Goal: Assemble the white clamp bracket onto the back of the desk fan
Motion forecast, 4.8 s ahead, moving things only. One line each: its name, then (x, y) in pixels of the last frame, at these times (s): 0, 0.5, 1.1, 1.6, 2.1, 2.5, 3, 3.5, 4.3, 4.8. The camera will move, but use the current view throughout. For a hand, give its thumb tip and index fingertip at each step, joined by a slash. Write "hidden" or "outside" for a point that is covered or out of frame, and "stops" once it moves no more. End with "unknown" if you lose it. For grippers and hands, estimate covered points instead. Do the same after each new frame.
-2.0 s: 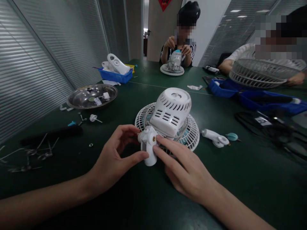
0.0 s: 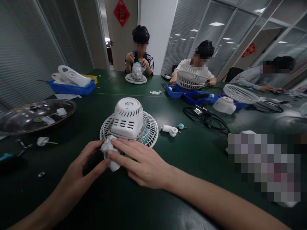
white desk fan head with fitted bracket: (129, 125) (133, 127) (130, 126) (124, 127) (119, 128) (120, 129) (121, 127) (131, 127) (123, 122) (133, 99)
white desk fan head with teal cap and cord: (136, 73) (136, 73) (136, 73) (136, 73) (136, 73) (136, 73) (136, 73) (136, 73) (105, 88) (104, 90)
right hand: (129, 166)/(111, 153) (131, 166)/(115, 157) (128, 169)/(113, 158) (128, 168)/(110, 156) (125, 169)/(109, 161) (121, 174)/(104, 167) (126, 181)/(113, 169) (122, 184)/(102, 168) (134, 153)/(120, 146) (135, 120)/(126, 113)

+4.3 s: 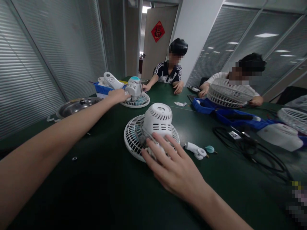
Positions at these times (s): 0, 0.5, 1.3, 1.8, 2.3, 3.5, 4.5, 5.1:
white desk fan head with fitted bracket: (153, 131) (162, 110) (167, 104) (166, 84) stops
white desk fan head with teal cap and cord: (135, 93) (134, 95) (129, 106) (152, 143) (156, 158) (155, 151) (139, 164) (138, 170)
white plastic clamp bracket: (196, 151) (196, 151) (196, 151) (196, 151) (196, 151) hidden (192, 150) (205, 152)
left hand: (132, 95)/(123, 94) (132, 99)/(125, 100) (131, 115)/(123, 117) (138, 167)/(131, 171) (140, 147)/(136, 123) (161, 141)/(170, 119) (140, 161)/(129, 136) outside/(138, 137)
right hand: (155, 166)/(143, 154) (158, 129)/(150, 120) (178, 124)/(168, 110) (164, 97)/(168, 106) (148, 121)/(158, 129) (179, 147)/(175, 135) (198, 159)/(197, 150) (205, 161)/(205, 151)

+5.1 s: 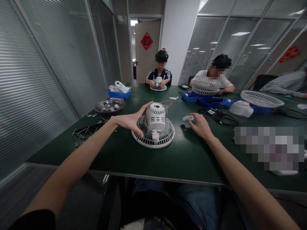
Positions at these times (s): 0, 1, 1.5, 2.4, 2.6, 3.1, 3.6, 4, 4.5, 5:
white plastic clamp bracket: (189, 119) (183, 120) (182, 119) (184, 121) (182, 119) (182, 119) (180, 125) (180, 124) stops
teal knob screw: (194, 121) (194, 121) (194, 121) (194, 121) (194, 121) (192, 120) (186, 126) (186, 121) (181, 127) (176, 133)
left hand: (145, 138)/(154, 103) (180, 118)/(177, 115) (177, 119)/(174, 116) (176, 122)/(180, 115) (176, 121)/(179, 116) (175, 122)/(179, 116) (174, 125)/(174, 119) stops
right hand: (188, 121)/(188, 118) (184, 124)/(180, 116) (182, 123)/(179, 116) (180, 127)/(178, 116) (195, 118)/(195, 115) (197, 122)/(195, 122) (184, 122)/(186, 123) (186, 117)/(183, 120) (173, 131)/(180, 129) (172, 133)/(175, 134)

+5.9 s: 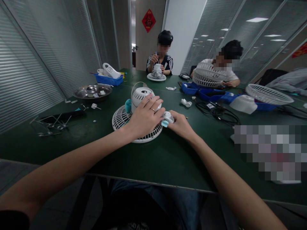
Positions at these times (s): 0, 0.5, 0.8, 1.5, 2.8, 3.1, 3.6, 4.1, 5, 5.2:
white desk fan head with teal cap and cord: (138, 116) (137, 115) (137, 115) (139, 115) (154, 112) (164, 114) stops
white plastic clamp bracket: (168, 118) (166, 121) (165, 122) (154, 134) (136, 113) (142, 117) stops
small metal nut: (187, 118) (187, 118) (187, 118) (187, 118) (152, 114) (144, 118) (143, 118) (147, 118) (146, 116) (146, 116)
left hand: (163, 118)/(164, 110) (162, 124)/(163, 113) (163, 125)/(162, 114) (155, 133)/(156, 120) (142, 122)/(138, 110) (148, 124)/(147, 114) (147, 124)/(146, 110) (147, 121)/(145, 110) stops
right hand: (162, 123)/(164, 120) (161, 132)/(162, 119) (159, 130)/(166, 125) (162, 139)/(163, 133) (153, 114)/(152, 112) (146, 117)/(143, 115) (147, 119)/(144, 116) (150, 117)/(150, 117) (148, 117)/(145, 115) (148, 117)/(145, 115)

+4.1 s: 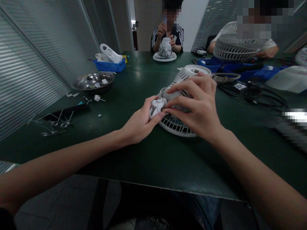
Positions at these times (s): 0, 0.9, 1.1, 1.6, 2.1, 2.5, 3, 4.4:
left hand: (163, 113)/(159, 98) (160, 112)/(158, 98) (160, 112)/(158, 98) (159, 111)/(158, 98) (160, 111)/(158, 99) (159, 112)/(158, 98) (159, 111)/(157, 98) (157, 110)/(157, 100)
right hand: (167, 108)/(167, 107) (166, 108)/(161, 105) (166, 108)/(161, 106) (167, 106)/(159, 106) (166, 107)/(161, 109) (166, 107)/(161, 109) (165, 106)/(160, 108) (164, 104)/(158, 107)

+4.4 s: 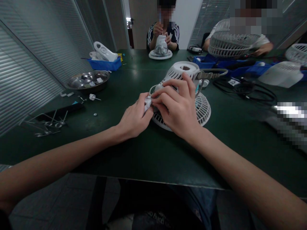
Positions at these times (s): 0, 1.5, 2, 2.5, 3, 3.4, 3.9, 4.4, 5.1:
white desk fan head with teal cap and cord: (181, 96) (157, 94) (154, 97) (156, 95) stops
white plastic clamp bracket: (148, 104) (149, 120) (149, 122) (148, 122) (148, 122) (148, 122) (149, 122) (129, 101) (125, 94)
white plastic clamp bracket: hidden (199, 79) (199, 79) (199, 79) (199, 70) (203, 69) (205, 66) (199, 75) (226, 85)
left hand: (151, 107)/(151, 97) (159, 116)/(147, 118) (157, 117)/(146, 121) (155, 122)/(148, 120) (155, 122)/(147, 119) (153, 122)/(149, 119) (153, 123)/(154, 115) (137, 98)/(136, 100) (129, 92)/(130, 82)
right hand: (157, 100)/(152, 104) (158, 105)/(164, 93) (202, 82)/(207, 70) (191, 80)/(203, 71) (194, 76)/(202, 73) (198, 76)/(205, 77) (200, 74)/(205, 75) (196, 85)/(199, 84) (208, 91)/(211, 99)

